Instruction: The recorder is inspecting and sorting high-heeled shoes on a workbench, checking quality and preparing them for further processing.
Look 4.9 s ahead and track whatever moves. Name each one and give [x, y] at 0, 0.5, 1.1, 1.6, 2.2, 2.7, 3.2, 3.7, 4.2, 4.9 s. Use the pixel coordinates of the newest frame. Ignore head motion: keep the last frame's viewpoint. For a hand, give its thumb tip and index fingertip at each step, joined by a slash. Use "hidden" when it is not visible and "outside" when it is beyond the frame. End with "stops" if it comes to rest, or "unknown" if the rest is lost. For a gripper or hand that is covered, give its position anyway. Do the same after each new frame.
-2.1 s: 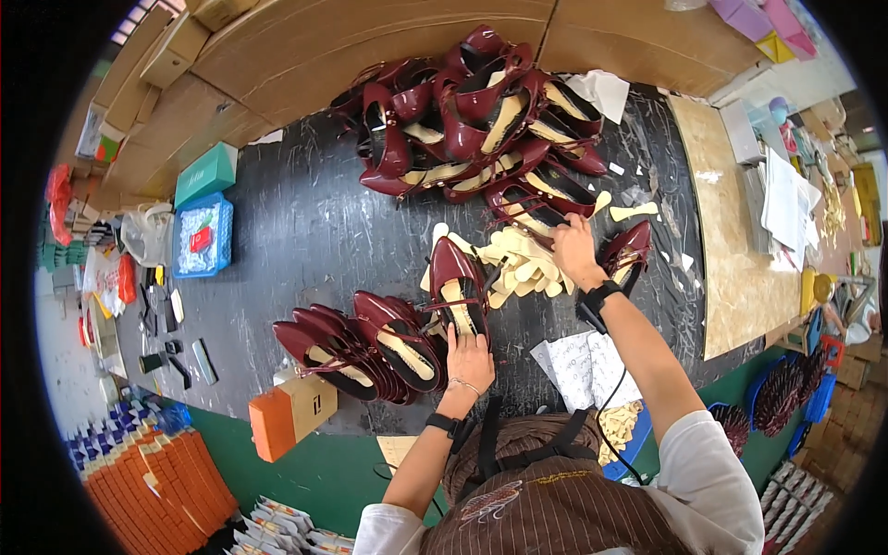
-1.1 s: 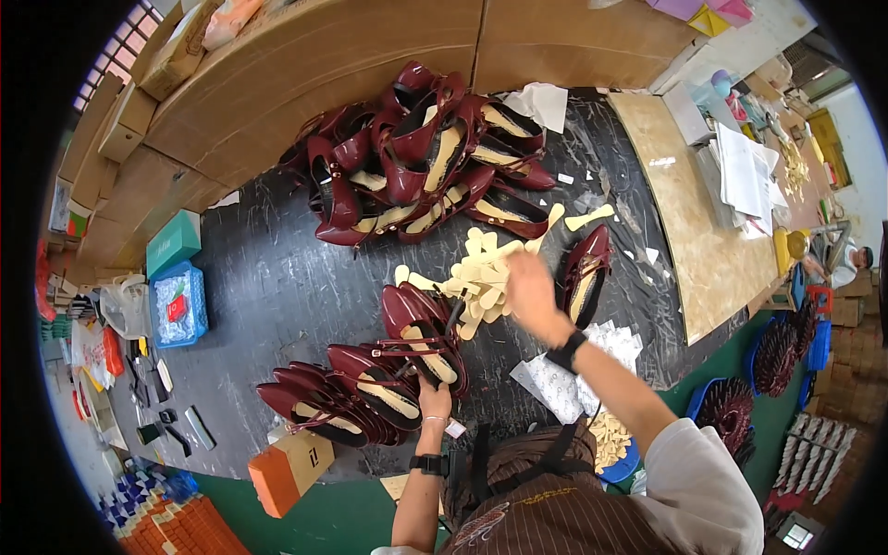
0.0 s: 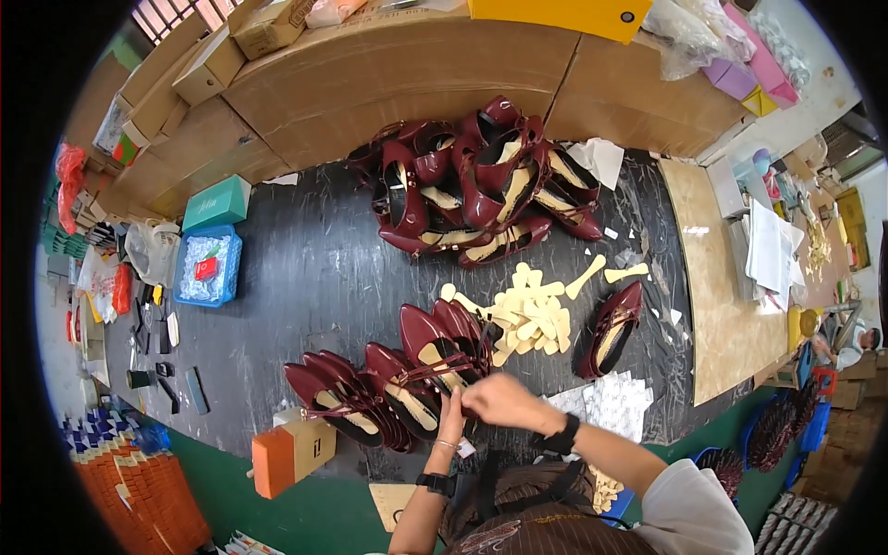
burgundy strapped shoe: [516, 189] [511, 162] [566, 321] [459, 345] [434, 355] [427, 353] [424, 353] [430, 352] [433, 351] [435, 360]
burgundy strapped shoe: hidden hidden [541, 214] [541, 214] [546, 215] [683, 295] [630, 322] [587, 310] [571, 317] [644, 297]
stack of nested burgundy shoes: [610, 330] [610, 330] [610, 330] [610, 330] [610, 330] [610, 330] [613, 332] [561, 311] [561, 327] [636, 305]
left hand: [459, 388]/[457, 383] [461, 399]/[444, 379] [456, 379]/[448, 380] [444, 387]/[453, 369] [465, 400]/[456, 386] [448, 386]/[432, 375] [458, 400]/[445, 386] [460, 400]/[450, 389] [462, 403]/[450, 385] [460, 410]/[441, 391]
right hand: [479, 395]/[474, 388] [484, 195]/[509, 176] [559, 356]/[573, 366] [473, 410]/[481, 400] [520, 235]/[526, 239] [641, 331]/[642, 324] [623, 358]/[633, 353] [577, 353]/[580, 334] [584, 361]/[586, 341] [605, 310]/[610, 283]

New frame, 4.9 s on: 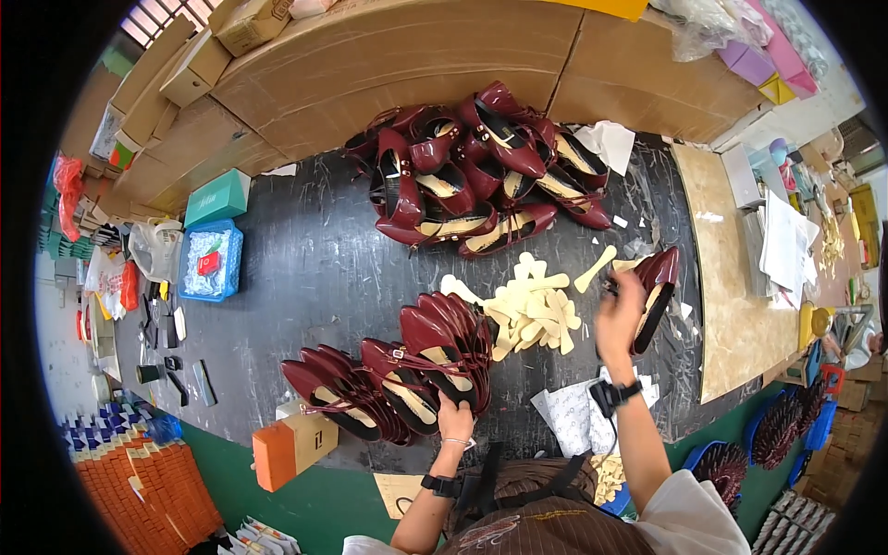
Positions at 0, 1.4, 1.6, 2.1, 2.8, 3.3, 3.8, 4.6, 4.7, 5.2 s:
stack of nested burgundy shoes: [340, 394] [340, 394] [340, 394] [351, 383] [520, 425] [770, 332] [753, 309] [747, 317] stops
stack of nested burgundy shoes: [401, 384] [418, 371] [417, 372] [410, 372] [555, 391] [766, 344] [756, 328] stops
stack of nested burgundy shoes: [451, 347] [473, 344] [485, 364] [447, 355] [670, 400] [799, 355] [784, 331] [781, 341] stops
left hand: [461, 402]/[442, 382] [435, 416]/[429, 410] [390, 431]/[381, 429] [390, 411]/[372, 395] [503, 436]/[486, 407] [736, 366]/[729, 352] [746, 347]/[741, 341] [733, 392]/[728, 390] [732, 399]/[727, 397] [690, 432]/[684, 430]
right hand: [613, 303]/[619, 276] [499, 382]/[501, 353] [510, 400]/[507, 377] [470, 398]/[482, 359] [632, 449]/[657, 403] [768, 386]/[779, 360] [740, 353]/[748, 345] [718, 398]/[716, 392] [713, 409]/[709, 407] [634, 487]/[633, 484]

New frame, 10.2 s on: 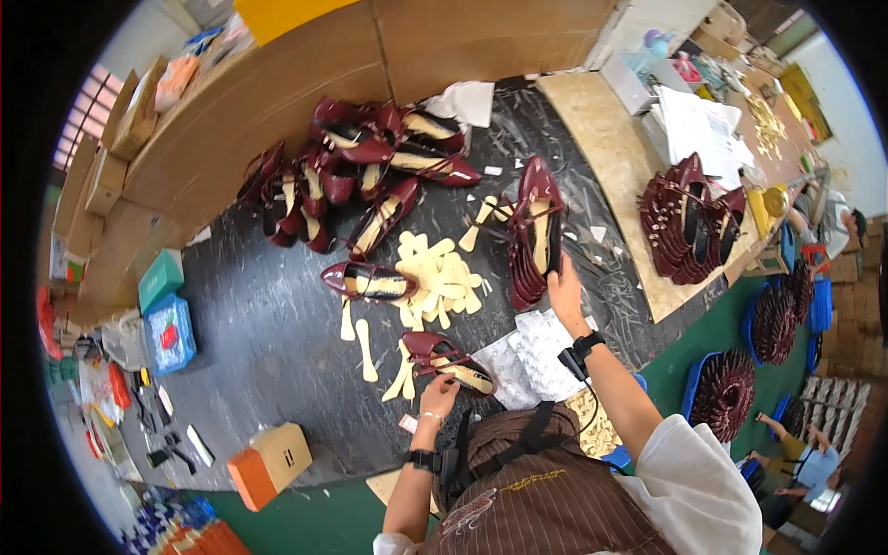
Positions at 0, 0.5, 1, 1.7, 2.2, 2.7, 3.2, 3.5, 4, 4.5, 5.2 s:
burgundy strapped shoe: [369, 282] [369, 282] [365, 289] [354, 374] [382, 390] [348, 387] [359, 378] [385, 406] [387, 401] [361, 391] [361, 395]
burgundy strapped shoe: [447, 361] [448, 364] [444, 367] [454, 285] [379, 361] [354, 382] [367, 373] hidden hidden hidden hidden
burgundy strapped shoe: [383, 216] [383, 216] [383, 216] [383, 216] [383, 216] [383, 216] [344, 265] [344, 349] [359, 373] [352, 384] [339, 384]
burgundy strapped shoe: [352, 137] [352, 137] [352, 137] [352, 137] [352, 137] [352, 137] [352, 137] [352, 137] [352, 137] [352, 137] [415, 294]
left hand: [457, 384]/[452, 376] [412, 356]/[412, 351] [384, 302]/[385, 304] [375, 408]/[348, 394] [385, 399]/[381, 384] [369, 416]/[347, 413] [368, 399]/[344, 399] [363, 401]/[357, 390] [381, 419]/[364, 391] [365, 413]/[354, 394] [301, 355]/[275, 334]
right hand: [557, 275]/[564, 249] [548, 270]/[559, 260] [486, 373]/[488, 359] [473, 340]/[448, 313] [431, 401]/[424, 379] [390, 268]/[395, 275] [372, 300]/[359, 289] [395, 385]/[382, 364] [420, 400]/[408, 379] [386, 205]/[384, 198] [425, 293]/[440, 294]

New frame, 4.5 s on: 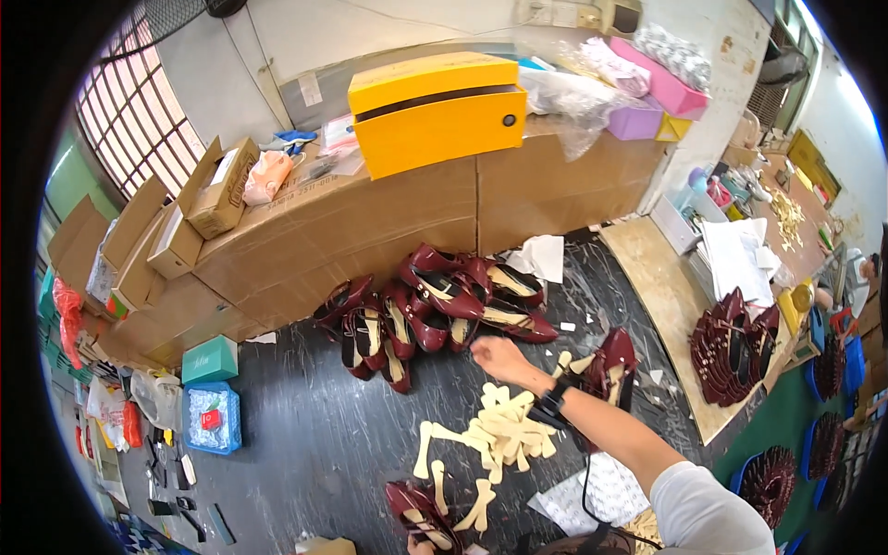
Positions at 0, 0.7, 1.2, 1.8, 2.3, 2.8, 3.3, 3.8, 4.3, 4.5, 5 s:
burgundy strapped shoe: [443, 290] [499, 442] [521, 473] stops
burgundy strapped shoe: hidden hidden [418, 300] [441, 376] [360, 490] [403, 510] hidden hidden hidden hidden hidden
burgundy strapped shoe: hidden [443, 288] [443, 288] [511, 388] [534, 435] [411, 491] [389, 528] [406, 521] [404, 521] hidden hidden
burgundy strapped shoe: hidden hidden hidden hidden [477, 483] [477, 483] [477, 483] [484, 466] [417, 491] [394, 537] [391, 527]
left hand: [425, 540]/[413, 522] [373, 487]/[347, 464] [427, 326]/[423, 306] [435, 415]/[432, 411] [415, 530]/[408, 533] [459, 539]/[445, 539] outside/[393, 551] [421, 549]/[391, 530] [403, 548]/[393, 530] outside/[397, 536] [426, 544]/[402, 532]
right hand: [472, 358]/[469, 350] [508, 441]/[520, 440] [458, 335]/[460, 309] [542, 440]/[548, 433] [562, 479]/[563, 473] outside/[462, 552] outside/[448, 553] [513, 486]/[519, 471] [456, 515]/[459, 501] [422, 547]/[422, 530] [467, 450]/[467, 450]

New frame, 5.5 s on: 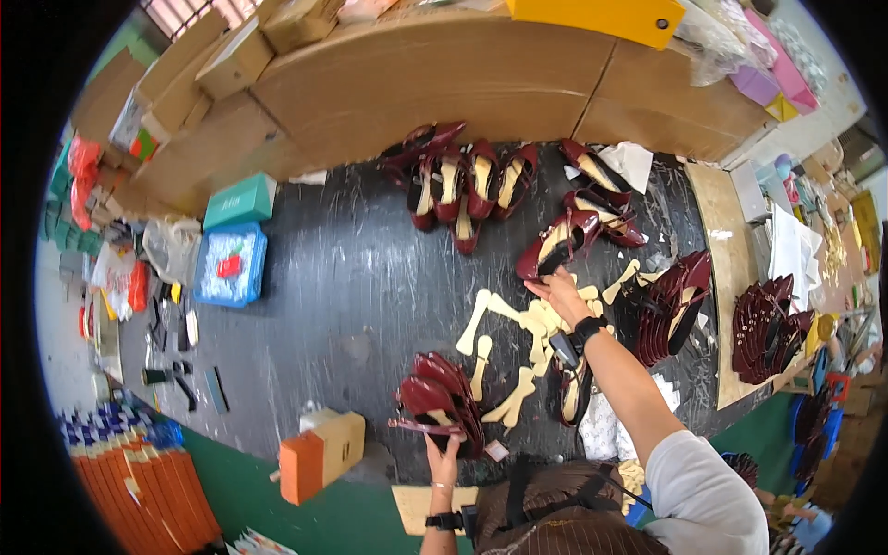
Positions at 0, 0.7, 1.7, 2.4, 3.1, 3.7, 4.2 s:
burgundy strapped shoe: [555, 247] [420, 410] [425, 438] [421, 439] [398, 409] [395, 433] [392, 428]
burgundy strapped shoe: [481, 178] [481, 178] [473, 141] [503, 176] [592, 362] stops
burgundy strapped shoe: [448, 183] [448, 183] [448, 183] [477, 187] hidden hidden hidden
burgundy strapped shoe: [595, 171] [595, 171] [595, 171] [595, 171] [595, 171] [594, 167] [638, 165]
left hand: [454, 437]/[433, 420] [420, 446]/[434, 423] [457, 453]/[450, 446] [456, 457]/[440, 445] [438, 440]/[414, 424] [439, 454]/[420, 445] [435, 455]/[417, 441]
right hand: [540, 277]/[537, 265] [471, 445]/[479, 437] [456, 190]/[462, 177] [500, 248]/[512, 231] [565, 414]/[573, 415] [600, 199]/[602, 192] [654, 178]/[653, 182]

